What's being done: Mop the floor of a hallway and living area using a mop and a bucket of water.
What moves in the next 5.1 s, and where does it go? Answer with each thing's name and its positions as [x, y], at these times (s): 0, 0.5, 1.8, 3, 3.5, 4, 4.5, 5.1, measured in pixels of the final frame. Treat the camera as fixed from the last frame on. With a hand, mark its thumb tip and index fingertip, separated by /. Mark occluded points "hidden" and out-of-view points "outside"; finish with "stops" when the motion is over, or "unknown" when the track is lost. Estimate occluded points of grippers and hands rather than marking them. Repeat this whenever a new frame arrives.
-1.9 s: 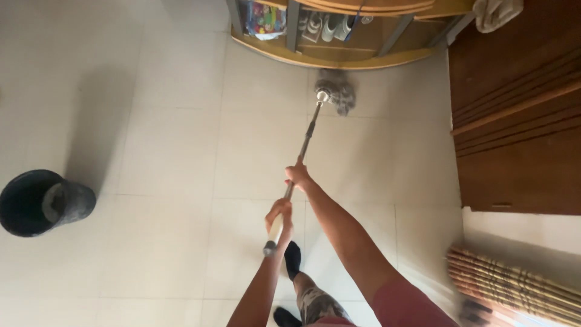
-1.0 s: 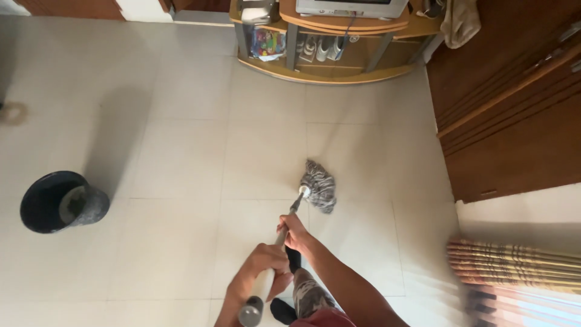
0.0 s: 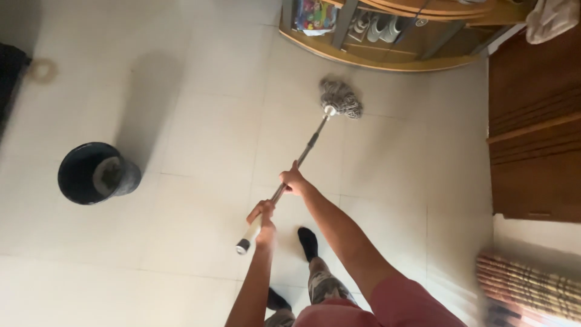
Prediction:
string mop with metal handle: [303, 155] [312, 207] [251, 241] [242, 232] [269, 199] [291, 146] [228, 217] [268, 185]
left hand: [268, 204]/[271, 212] [282, 252]/[273, 263] outside outside [250, 295]/[231, 298] [273, 209]/[271, 181] [178, 286]/[176, 289] [229, 237]/[238, 218]
right hand: [280, 178]/[298, 161] [293, 211]/[297, 200] [239, 239]/[243, 240] [244, 222]/[248, 228] [268, 197]/[269, 199] [293, 156]/[290, 158] [227, 217]/[223, 222] [261, 188]/[266, 186]

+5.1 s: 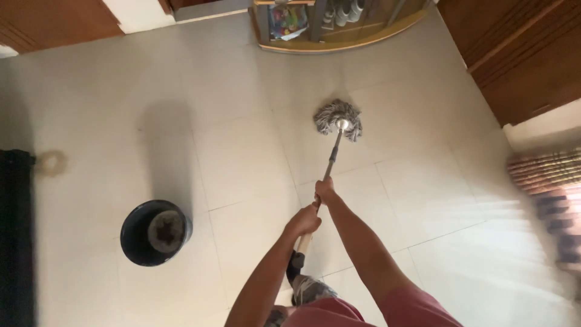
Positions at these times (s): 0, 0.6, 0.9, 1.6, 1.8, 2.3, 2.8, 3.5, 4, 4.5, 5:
string mop with metal handle: [329, 171] [291, 183] [327, 193] [328, 205] [328, 190] [267, 143] [220, 158] [278, 184] [270, 198] [264, 197] [182, 191]
left hand: [315, 218]/[316, 202] [256, 234]/[249, 224] [310, 234]/[303, 235] [303, 233]/[294, 235] [303, 214]/[295, 219] [252, 182]/[247, 187] [185, 212]/[184, 221] [252, 231]/[241, 233] [231, 236]/[221, 239] [242, 239]/[236, 243] [138, 252]/[130, 259]
right hand: [317, 181]/[320, 179] [284, 195]/[283, 194] [318, 205]/[317, 204] [313, 213]/[313, 215] [317, 197]/[316, 200] [263, 159]/[273, 149] [213, 179]/[230, 165] [270, 197]/[272, 198] [258, 211]/[266, 209] [253, 213]/[262, 204] [190, 202]/[194, 195]

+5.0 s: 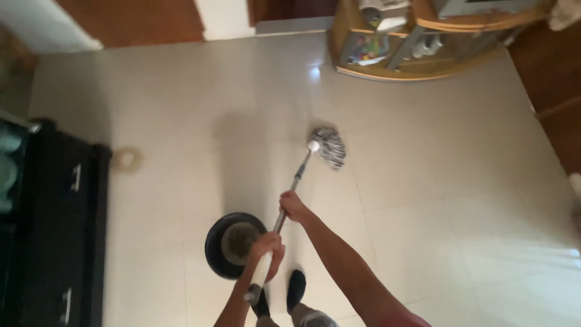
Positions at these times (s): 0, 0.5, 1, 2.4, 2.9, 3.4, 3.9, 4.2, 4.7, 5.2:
string mop with metal handle: [292, 189] [288, 199] [353, 249] [352, 243] outside [329, 224] [332, 299] outside [294, 248] [259, 237]
left hand: [284, 247]/[276, 253] [255, 247]/[257, 259] [328, 314]/[325, 325] [372, 306]/[375, 303] outside [349, 269]/[350, 266] outside outside [321, 320]/outside [263, 306]/[264, 309]
right hand: [279, 198]/[281, 191] [269, 210]/[276, 194] [330, 254]/[339, 241] [334, 259]/[338, 259] outside [317, 241]/[312, 221] [319, 306]/[320, 305] outside [284, 251]/[288, 252] [253, 249]/[255, 243]

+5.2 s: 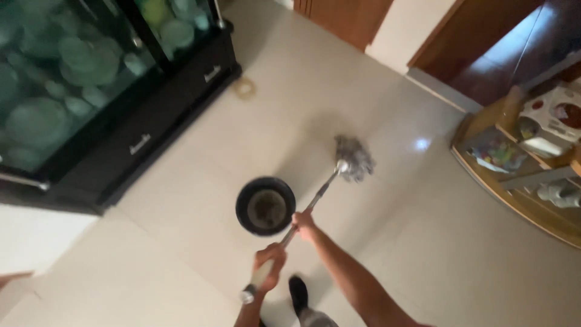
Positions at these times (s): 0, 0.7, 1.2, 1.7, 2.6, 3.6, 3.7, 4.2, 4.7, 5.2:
string mop with metal handle: [310, 208] [295, 139] [231, 121] [224, 80] [214, 48] [267, 97] [267, 104] [182, 104] [102, 146] [116, 147]
left hand: [282, 255]/[282, 257] [260, 162]/[253, 163] [154, 120]/[157, 125] [156, 57]/[155, 63] [151, 54]/[144, 57] [208, 85]/[205, 89] [206, 97]/[200, 99] [102, 111]/[99, 115] [11, 179]/[21, 187] [20, 189]/[25, 189]
right hand: [293, 214]/[296, 212] [289, 154]/[289, 154] [222, 136]/[224, 140] [233, 102]/[231, 103] [214, 74]/[233, 74] [273, 119]/[273, 123] [271, 125]/[270, 129] [186, 122]/[202, 125] [99, 156]/[117, 149] [125, 170]/[127, 160]

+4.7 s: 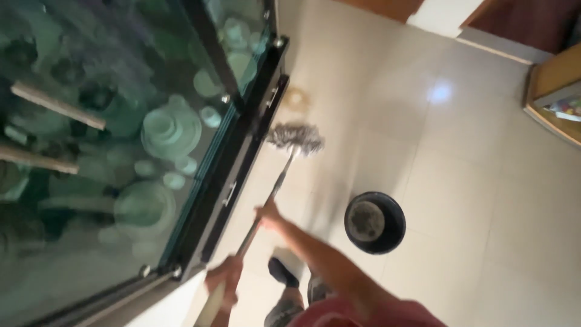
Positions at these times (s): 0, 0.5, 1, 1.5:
string mop with metal handle: [269, 203] [277, 199] [273, 241] [372, 177]
left hand: [229, 261]/[235, 266] [258, 276]/[261, 274] [205, 319]/outside [359, 230]/[352, 232]
right hand: [256, 209]/[265, 197] [264, 212]/[263, 201] [256, 249]/[270, 231] [356, 179]/[360, 177]

